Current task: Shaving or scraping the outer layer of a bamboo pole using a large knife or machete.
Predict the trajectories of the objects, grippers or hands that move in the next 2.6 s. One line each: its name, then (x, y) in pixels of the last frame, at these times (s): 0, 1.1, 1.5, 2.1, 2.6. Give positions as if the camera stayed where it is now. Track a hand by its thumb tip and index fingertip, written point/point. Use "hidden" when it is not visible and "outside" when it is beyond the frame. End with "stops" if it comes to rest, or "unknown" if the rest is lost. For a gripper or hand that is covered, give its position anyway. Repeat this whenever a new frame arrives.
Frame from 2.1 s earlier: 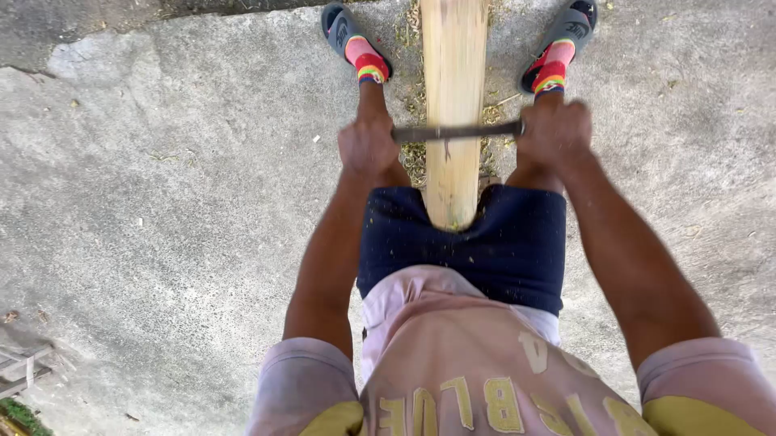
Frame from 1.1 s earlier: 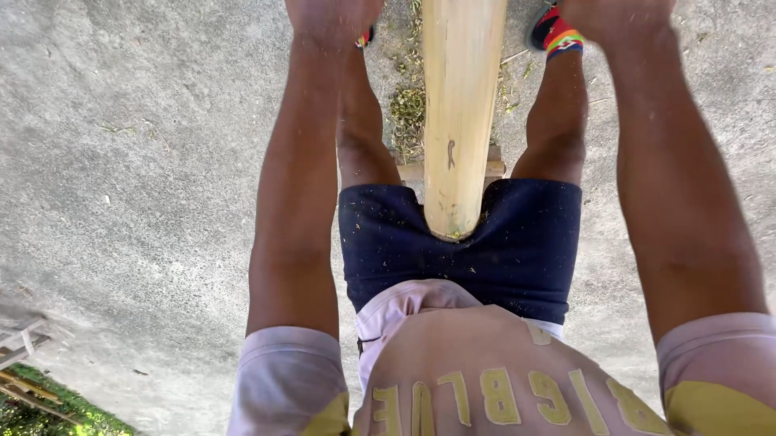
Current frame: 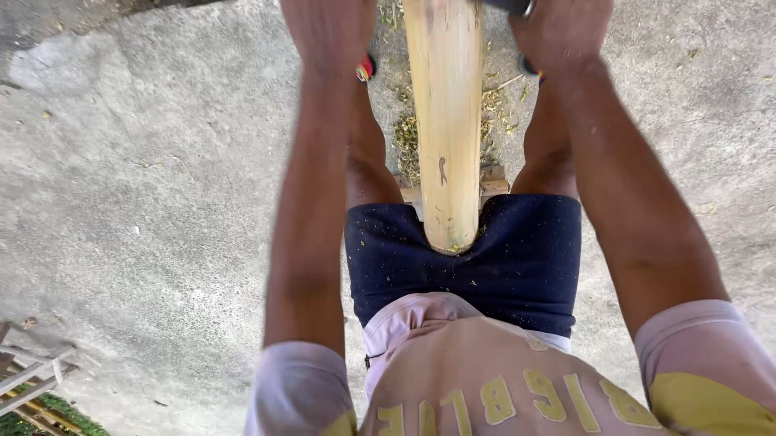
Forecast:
thick pale bamboo pole: (446, 97) (445, 58) (443, 51) (433, 55) (429, 56)

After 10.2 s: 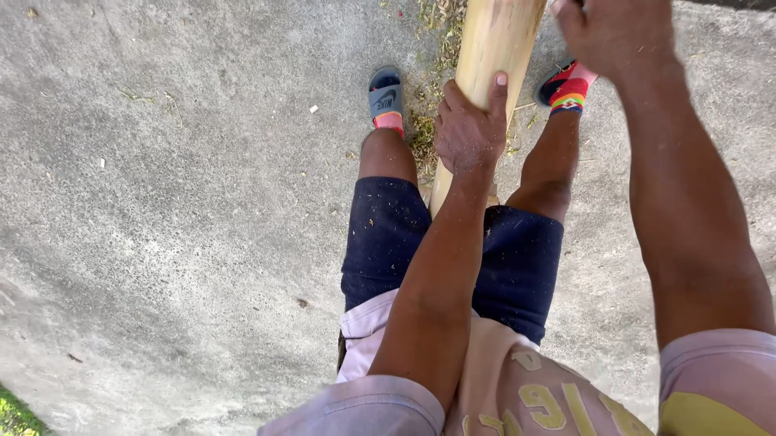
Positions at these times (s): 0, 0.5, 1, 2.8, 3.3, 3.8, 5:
machete with dark handle: hidden hidden hidden (529, 6) (556, 8) (536, 19) (518, 33)

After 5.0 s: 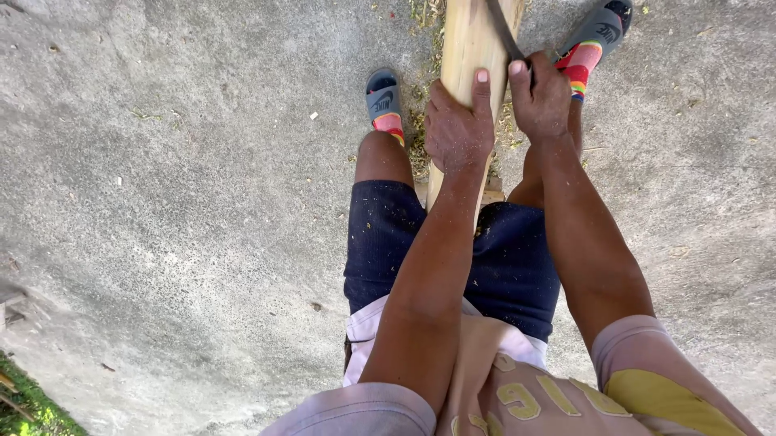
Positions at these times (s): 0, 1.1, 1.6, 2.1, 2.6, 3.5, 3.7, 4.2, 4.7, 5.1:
machete with dark handle: (500, 22) (544, 80) hidden hidden hidden hidden hidden (531, 11) (456, 46) (533, 21)
right hand: (521, 53)/(527, 67) outside/(546, 20) outside/(539, 2) outside/(537, 6) outside/(536, 12) outside/(537, 20) outside/(543, 18) (534, 2)/(538, 24) (503, 86)/(524, 79) (528, 50)/(532, 67)

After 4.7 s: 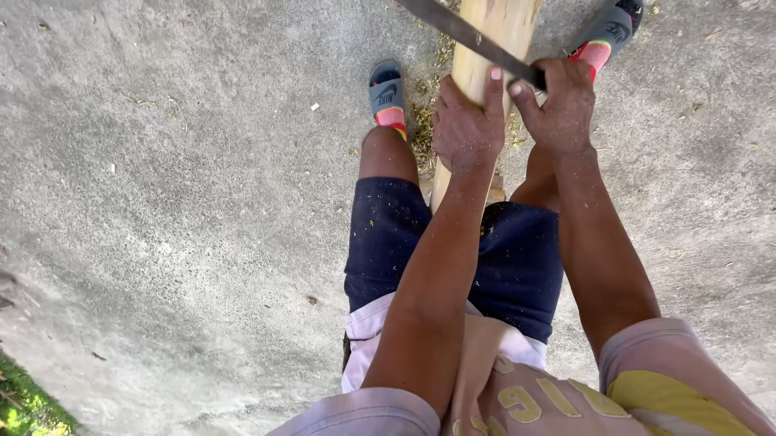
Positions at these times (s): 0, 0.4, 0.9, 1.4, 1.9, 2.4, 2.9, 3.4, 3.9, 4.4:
machete with dark handle: (470, 39) (550, 16) (514, 25) (541, 16) (524, 23) (514, 26) (530, 25) (528, 18) (568, 5) (504, 15)
right hand: (517, 81)/(538, 75) (544, 46)/(546, 64) (535, 54)/(536, 72) (543, 44)/(540, 69) (536, 59)/(537, 78) (536, 58)/(530, 82) (533, 53)/(528, 79) (541, 31)/(534, 55) (562, 35)/(542, 69) (516, 62)/(528, 85)

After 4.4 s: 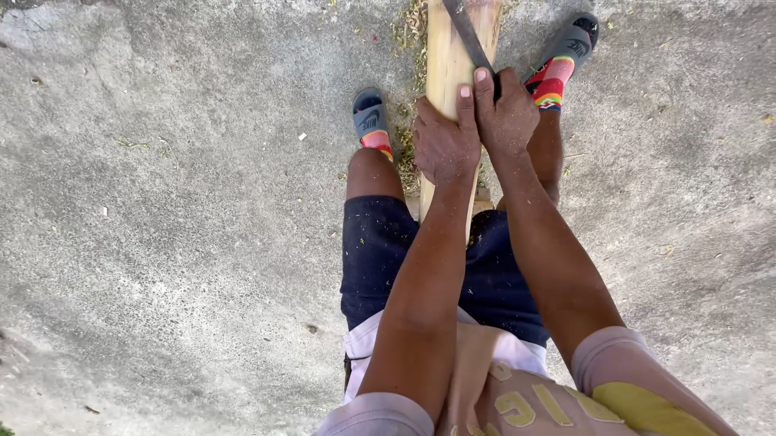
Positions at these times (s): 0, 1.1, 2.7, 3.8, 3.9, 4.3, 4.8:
machete with dark handle: (464, 29) (498, 13) hidden outside outside (456, 2) (437, 41)
thick pale bamboo pole: (457, 70) (462, 70) (488, 68) (477, 63) stops
left hand: (468, 89)/(424, 99) (469, 88)/(422, 98) (511, 161)/(440, 132) (327, 341)/(333, 346) (333, 342)/(338, 346) (341, 348)/(347, 351) (380, 295)/(382, 297)
right hand: (480, 71)/(495, 91) (506, 31)/(520, 41) outside (547, 10)/(587, 23) (549, 9)/(586, 23) (515, 44)/(539, 58) (499, 63)/(529, 68)

